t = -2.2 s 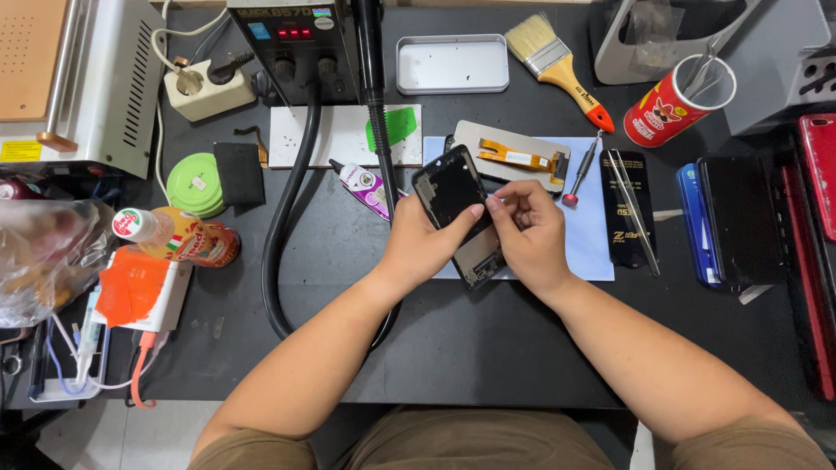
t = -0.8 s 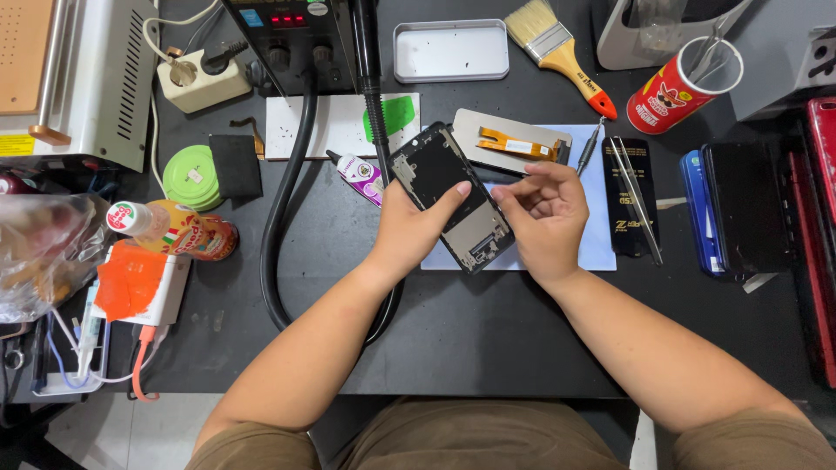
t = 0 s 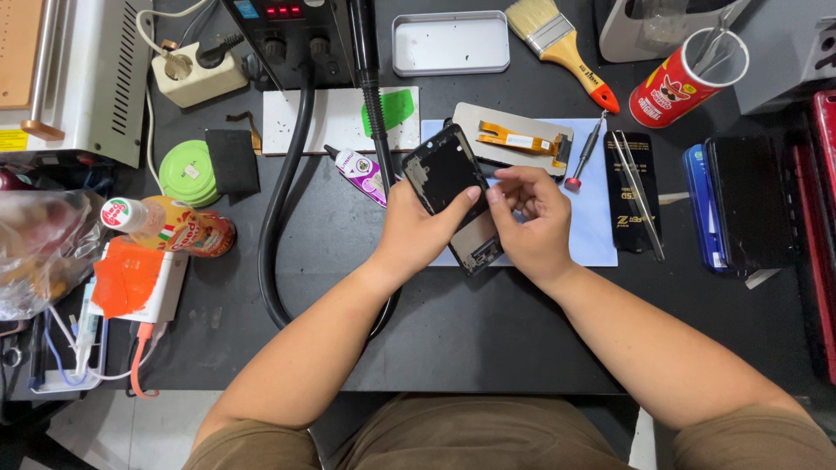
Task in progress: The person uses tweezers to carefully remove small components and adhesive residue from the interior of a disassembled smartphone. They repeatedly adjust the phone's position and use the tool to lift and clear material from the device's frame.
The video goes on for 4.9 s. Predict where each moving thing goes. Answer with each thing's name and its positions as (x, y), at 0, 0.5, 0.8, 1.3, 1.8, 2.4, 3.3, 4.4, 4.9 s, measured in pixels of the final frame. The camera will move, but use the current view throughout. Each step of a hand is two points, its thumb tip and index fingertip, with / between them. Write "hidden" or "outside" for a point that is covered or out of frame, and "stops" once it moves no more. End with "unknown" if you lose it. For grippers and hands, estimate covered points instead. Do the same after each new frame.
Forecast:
left hand: (475, 192)/(470, 181) (469, 188)/(462, 172) (468, 190)/(460, 174) (469, 190)/(464, 176) (477, 206)/(472, 196) (457, 186)/(452, 171) (465, 194)/(459, 182) (464, 191)/(456, 174) (464, 191)/(456, 173)
right hand: (490, 194)/(497, 173) (495, 193)/(506, 172) (497, 194)/(499, 185) (489, 198)/(489, 189) (491, 193)/(490, 196) (509, 201)/(489, 190) (495, 198)/(499, 212) (495, 203)/(500, 221) (494, 204)/(498, 221)

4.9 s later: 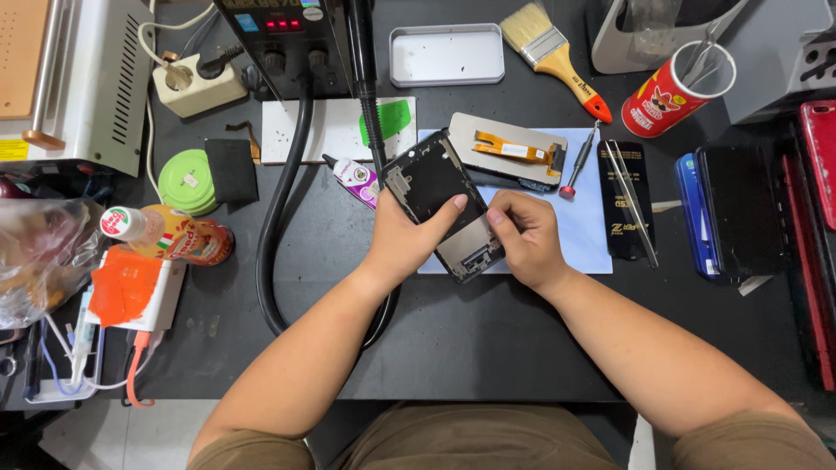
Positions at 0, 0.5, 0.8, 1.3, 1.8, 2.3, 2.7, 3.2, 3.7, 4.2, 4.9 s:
left hand: (462, 199)/(453, 181) (462, 200)/(453, 182) (462, 201)/(453, 181) (469, 208)/(461, 188) (455, 196)/(447, 179) (482, 222)/(480, 189) (457, 209)/(462, 188) (460, 215)/(464, 188) (470, 223)/(463, 183) (467, 223)/(464, 188) (465, 221)/(456, 181)
right hand: (491, 212)/(496, 229) (491, 213)/(497, 230) (488, 214)/(496, 230) (488, 213)/(494, 229) (489, 214)/(489, 227) (491, 207)/(486, 215) (492, 207)/(488, 218) (480, 217)/(491, 229) (478, 214)/(492, 228) (480, 213)/(490, 230) (477, 215)/(482, 222)

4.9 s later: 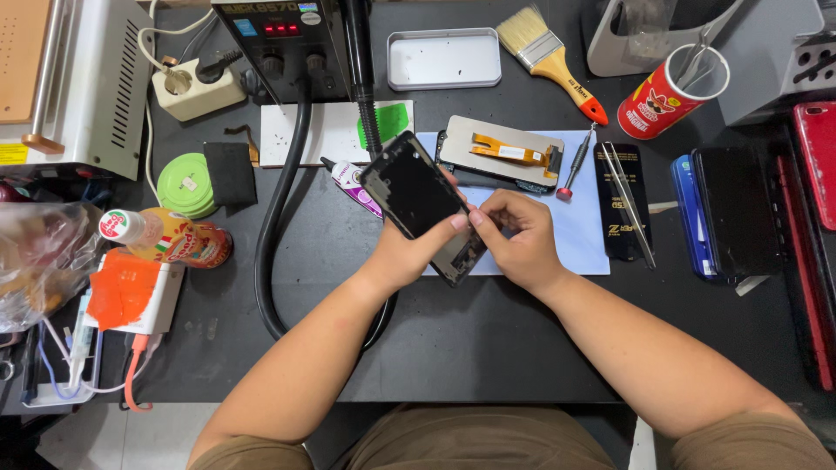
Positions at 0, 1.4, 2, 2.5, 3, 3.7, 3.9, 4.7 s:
disassembled black smartphone frame: (425, 208) (434, 213) (431, 210) (433, 212) (439, 218) (432, 211) (443, 220) (438, 219)
left hand: (461, 222)/(452, 183) (471, 223)/(461, 193) (468, 215)/(456, 188) (471, 216)/(460, 190) (472, 225)/(465, 198) (463, 214)/(453, 185) (475, 226)/(466, 197) (464, 221)/(461, 197)

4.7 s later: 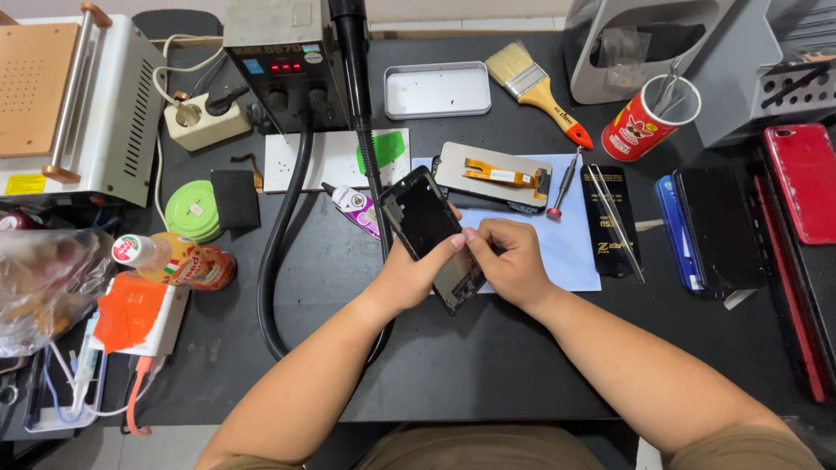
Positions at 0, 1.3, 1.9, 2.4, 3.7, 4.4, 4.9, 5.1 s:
disassembled black smartphone frame: (434, 238) (434, 236) (423, 226) (421, 225) (422, 228) (420, 226) (409, 225) (418, 229)
left hand: (458, 239)/(455, 216) (461, 240)/(457, 218) (452, 231)/(443, 205) (425, 215)/(438, 203) (430, 217)/(441, 205) (428, 214)/(438, 200) (412, 214)/(428, 199) (428, 223)/(438, 203)
right hand: (468, 232)/(483, 254) (466, 229)/(478, 250) (471, 231)/(477, 245) (469, 233)/(479, 249) (466, 233)/(479, 253) (474, 229)/(475, 239) (477, 227)/(474, 236) (464, 233)/(467, 243)

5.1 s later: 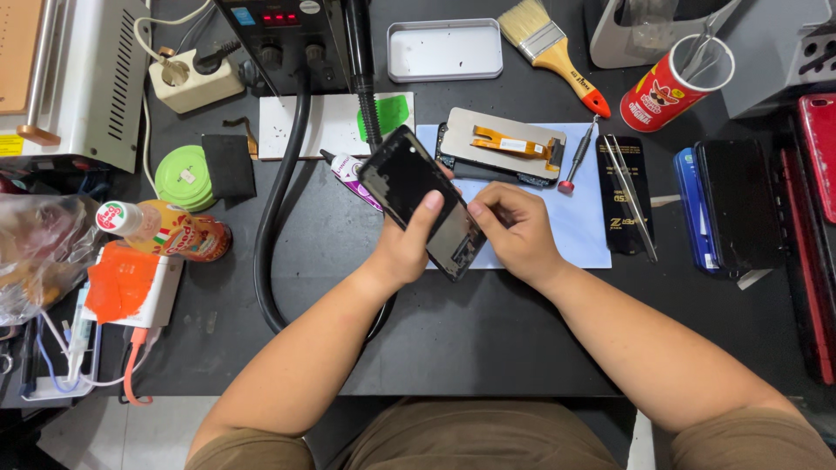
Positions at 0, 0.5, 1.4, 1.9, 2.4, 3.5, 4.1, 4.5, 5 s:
disassembled black smartphone frame: (423, 202) (441, 213) (439, 209) (443, 216) (446, 218) (429, 203) (449, 218) (445, 216) (442, 214)
left hand: (435, 197)/(445, 175) (465, 219)/(460, 188) (458, 204)/(460, 185) (462, 218)/(467, 195) (464, 217)/(470, 196) (422, 179)/(454, 179) (464, 215)/(475, 201) (459, 208)/(471, 193) (457, 207)/(466, 191)
right hand: (471, 208)/(474, 218) (471, 204)/(495, 229) (471, 203)/(491, 227) (472, 203)/(493, 228) (475, 202)/(493, 229) (503, 191)/(491, 200) (475, 202)/(483, 216) (474, 204)/(478, 212) (473, 206)/(476, 208)

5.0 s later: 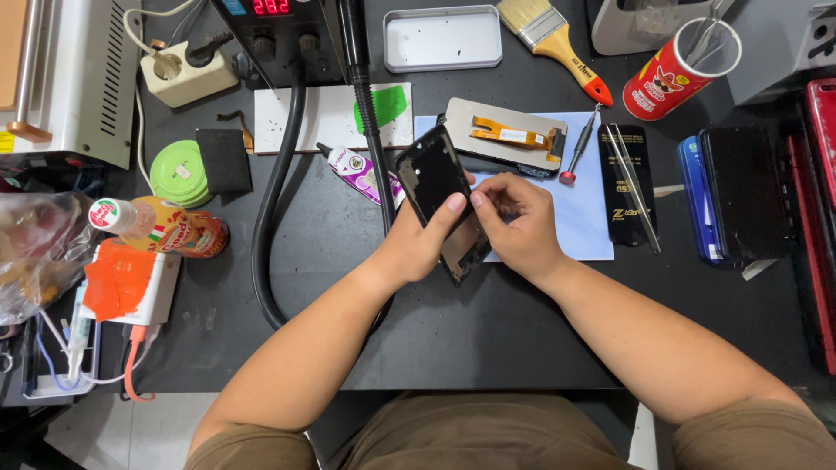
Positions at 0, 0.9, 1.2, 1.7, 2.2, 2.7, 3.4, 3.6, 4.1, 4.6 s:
disassembled black smartphone frame: (443, 205) (433, 200) (443, 210) (426, 191) (424, 197) (425, 187) (435, 206) (435, 208) (431, 188) (426, 188)
left hand: (458, 198)/(467, 181) (444, 189)/(458, 175) (456, 203)/(468, 186) (386, 160)/(457, 162) (355, 153)/(472, 176) (374, 149)/(466, 150) (385, 156)/(486, 178) (384, 158)/(485, 181) (381, 151)/(470, 153) (370, 147)/(465, 148)
right hand: (474, 196)/(477, 198) (475, 202)/(479, 213) (476, 198)/(485, 215) (474, 203)/(477, 212) (485, 199)/(477, 214) (484, 200)/(477, 218) (486, 197)/(482, 217) (485, 197)/(480, 214) (484, 196)/(481, 216) (539, 166)/(549, 169)

